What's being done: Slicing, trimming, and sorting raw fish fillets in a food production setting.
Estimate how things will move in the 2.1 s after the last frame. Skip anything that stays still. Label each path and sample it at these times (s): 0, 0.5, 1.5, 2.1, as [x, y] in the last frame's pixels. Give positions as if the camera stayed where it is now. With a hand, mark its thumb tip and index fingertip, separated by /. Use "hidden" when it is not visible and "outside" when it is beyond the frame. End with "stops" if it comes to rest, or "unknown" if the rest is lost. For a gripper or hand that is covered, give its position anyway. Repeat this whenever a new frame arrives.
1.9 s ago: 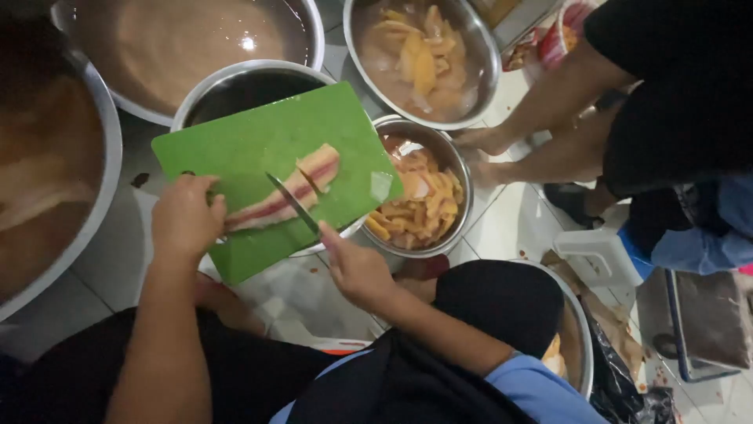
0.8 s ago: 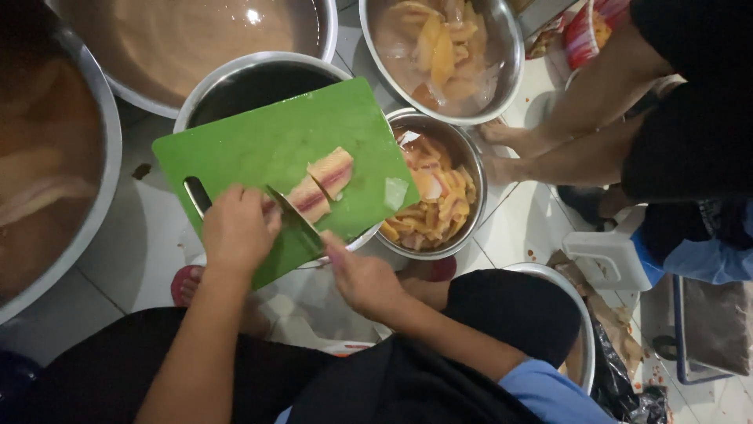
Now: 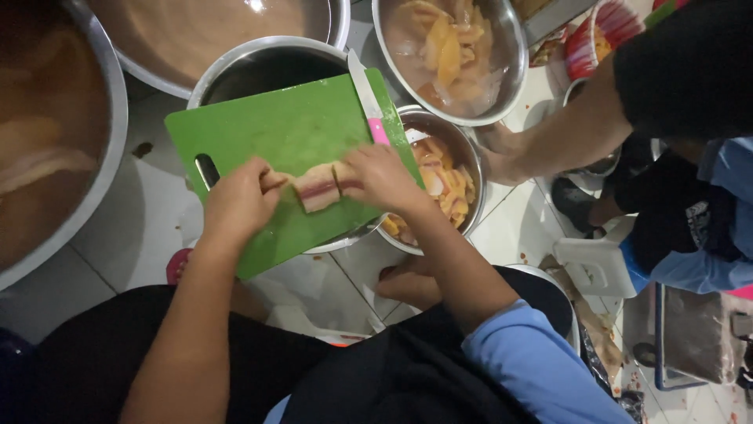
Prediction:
red-striped pale fish fillet: [315, 186] [329, 166] [311, 166] [438, 160]
left hand: [277, 194]/[267, 182] [292, 188]/[280, 178] [314, 171]/[309, 163] [309, 178]/[300, 155]
right hand: [347, 195]/[346, 163] [338, 192]/[342, 172] [325, 169]/[329, 157] [443, 164]/[452, 154]

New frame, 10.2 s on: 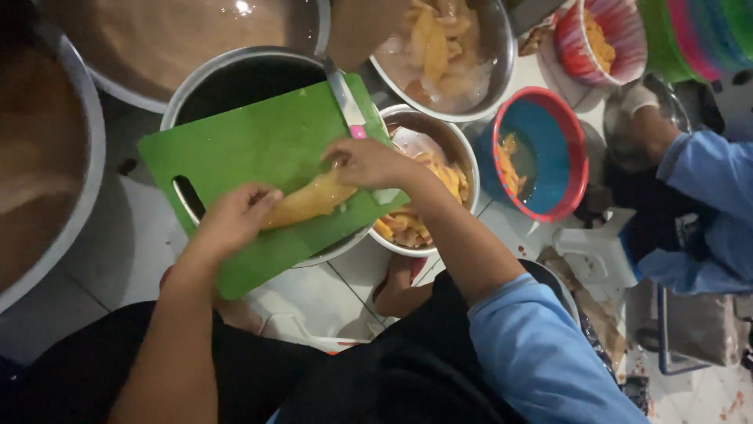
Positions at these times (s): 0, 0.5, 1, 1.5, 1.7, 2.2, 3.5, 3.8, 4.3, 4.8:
pink-handled knife: [349, 112] [358, 139] [337, 211] [322, 201] [318, 201] [328, 223] [336, 132] stops
yellow fish fillet: [306, 201] [310, 209] [318, 195] [321, 199] [322, 197] [311, 196] [294, 187] [296, 188] [266, 177] [347, 174]
left hand: [275, 201]/[271, 199] [247, 204]/[236, 188] [315, 223]/[294, 190] [313, 234]/[295, 208] [313, 234]/[294, 208] [307, 234]/[281, 208] [284, 207]/[273, 183] [282, 204]/[271, 182] [276, 182]/[266, 156] [326, 161]/[340, 144]
right hand: [341, 173]/[326, 159] [376, 180]/[381, 145] [357, 248]/[360, 229] [348, 237]/[358, 236] [343, 233]/[349, 228] [356, 259]/[358, 258] [305, 190]/[304, 151] [318, 199]/[320, 173] [337, 189]/[348, 160] [347, 183]/[343, 165]

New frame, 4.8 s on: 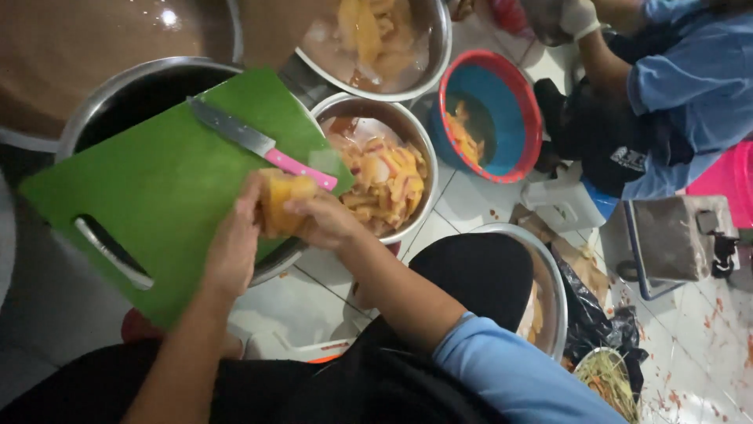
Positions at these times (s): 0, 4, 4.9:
pink and yellow fish fillet: hidden [557, 205] [236, 270]
left hand: [248, 195]/[268, 169] [247, 258]/[225, 234] [201, 288]/[177, 261]
right hand: [288, 207]/[281, 188] [569, 235]/[559, 204] [296, 254]/[276, 229]

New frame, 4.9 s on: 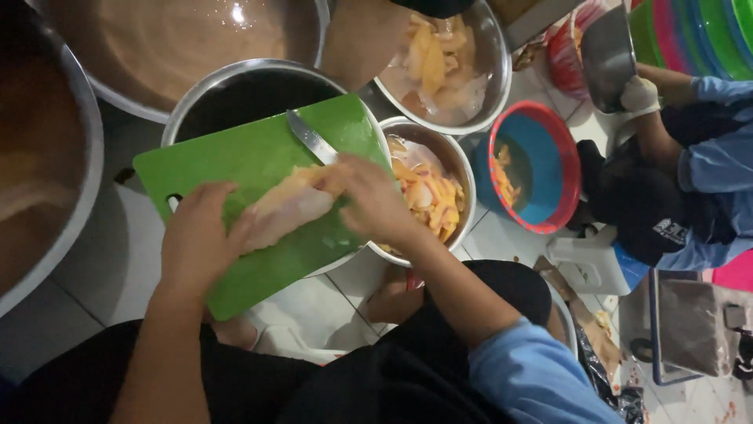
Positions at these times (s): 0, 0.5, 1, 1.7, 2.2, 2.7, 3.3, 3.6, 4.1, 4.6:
pink and yellow fish fillet: [282, 208] [297, 195] [295, 195] [295, 195] [286, 198] [295, 194] [277, 213] [283, 204] stops
whitish piece of ice: hidden hidden hidden hidden [309, 212] [412, 197] hidden hidden hidden hidden
left hand: [251, 215]/[234, 190] [297, 231]/[277, 171] [292, 204]/[287, 182] [296, 198]/[286, 192] [284, 244]/[272, 178] [295, 229]/[279, 199] [261, 265]/[228, 229] [256, 241]/[235, 229] [242, 236]/[242, 226] [268, 254]/[241, 222]
right hand: [335, 208]/[326, 178] [356, 198]/[355, 163] [288, 191]/[289, 173] [285, 191]/[302, 189] [306, 193]/[319, 197] [423, 203]/[438, 203] [267, 218]/[273, 201] [233, 207]/[256, 194] [248, 208]/[261, 198] [267, 223]/[253, 207]

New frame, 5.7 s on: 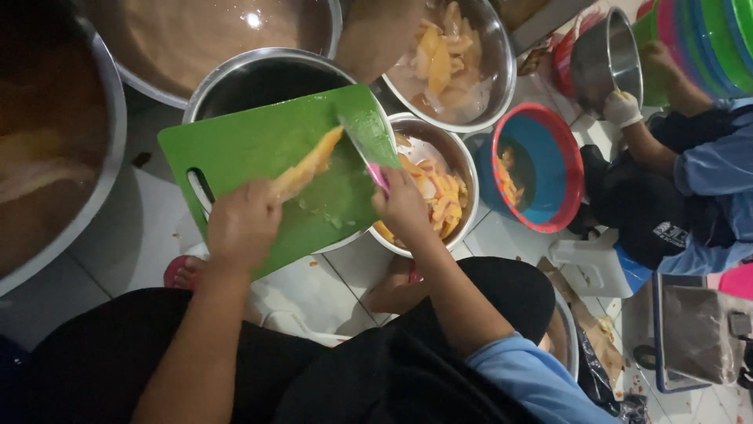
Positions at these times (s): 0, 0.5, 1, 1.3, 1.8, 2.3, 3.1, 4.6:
pink-handled knife: [367, 163] [370, 197] [350, 219] [335, 234] [328, 224] [319, 226] [299, 239] [352, 147]
pink and yellow fish fillet: [296, 174] [307, 203] [310, 209] [313, 207] [311, 210] [311, 211] [315, 208] [321, 197]
left hand: [272, 198]/[261, 199] [299, 241]/[281, 194] [279, 216]/[270, 194] [302, 250]/[278, 201] [270, 249]/[250, 239] [273, 254]/[251, 240] [266, 249]/[246, 247] [313, 234]/[311, 201]
right hand: [379, 193]/[381, 172] [380, 234]/[389, 223] [369, 261]/[378, 252] [353, 270]/[363, 257] [347, 262]/[352, 245] [339, 257]/[343, 243] [326, 271]/[327, 253] [325, 222]/[325, 198]

